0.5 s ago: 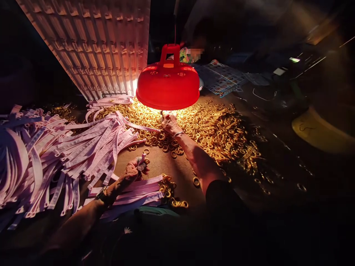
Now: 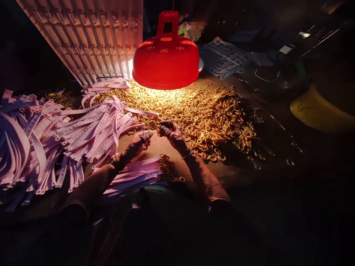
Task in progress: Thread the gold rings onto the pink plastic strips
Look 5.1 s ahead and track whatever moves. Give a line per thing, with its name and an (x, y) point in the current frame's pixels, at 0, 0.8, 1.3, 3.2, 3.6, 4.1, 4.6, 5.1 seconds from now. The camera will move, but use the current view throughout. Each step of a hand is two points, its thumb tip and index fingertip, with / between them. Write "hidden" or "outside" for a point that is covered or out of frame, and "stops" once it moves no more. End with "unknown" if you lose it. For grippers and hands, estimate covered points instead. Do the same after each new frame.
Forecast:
pink plastic strip: (144, 137) (145, 136) (153, 128) hidden (146, 138) (146, 138) (145, 136) (149, 161)
gold ring: (159, 130) (160, 135) (165, 131) (157, 137) (152, 139) (155, 138) (152, 137) (158, 159)
left hand: (154, 135)/(150, 137) (156, 138)/(156, 139) (161, 132)/(155, 132) unknown
right hand: (159, 127)/(157, 126) (155, 136)/(161, 139) (164, 119)/(164, 123) (158, 125)/(157, 127) (151, 135)/(152, 137) (154, 136)/(157, 139) (149, 142)/(151, 143) (149, 168)/(154, 166)

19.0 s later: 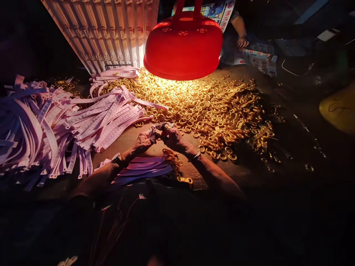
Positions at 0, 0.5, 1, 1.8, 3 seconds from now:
pink plastic strip: (152, 132) (147, 132) (152, 134) (154, 130) (160, 156)
gold ring: (162, 129) (161, 132) (158, 134) (161, 129) (168, 153)
left hand: (163, 135)/(158, 138) (158, 131)/(155, 134) (158, 139)/(154, 141) (159, 128)/(155, 131) (168, 157)/(161, 161)
right hand: (160, 135)/(158, 134) (160, 133)/(163, 137) (159, 136)/(162, 138) (161, 125)/(161, 128) (159, 158)/(165, 157)

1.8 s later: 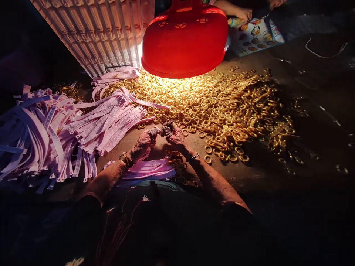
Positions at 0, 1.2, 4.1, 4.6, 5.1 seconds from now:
pink plastic strip: (156, 132) (162, 160) hidden hidden hidden
gold ring: (163, 131) (170, 157) hidden hidden hidden
pink plastic strip: hidden hidden (154, 138) (155, 137) (152, 131)
left hand: (161, 130)/(157, 133) (169, 161)/(164, 164) (163, 143)/(159, 141) (166, 140)/(162, 138) (165, 131)/(163, 135)
right hand: (162, 126)/(163, 129) (161, 162)/(168, 160) (179, 85)/(180, 87) unknown

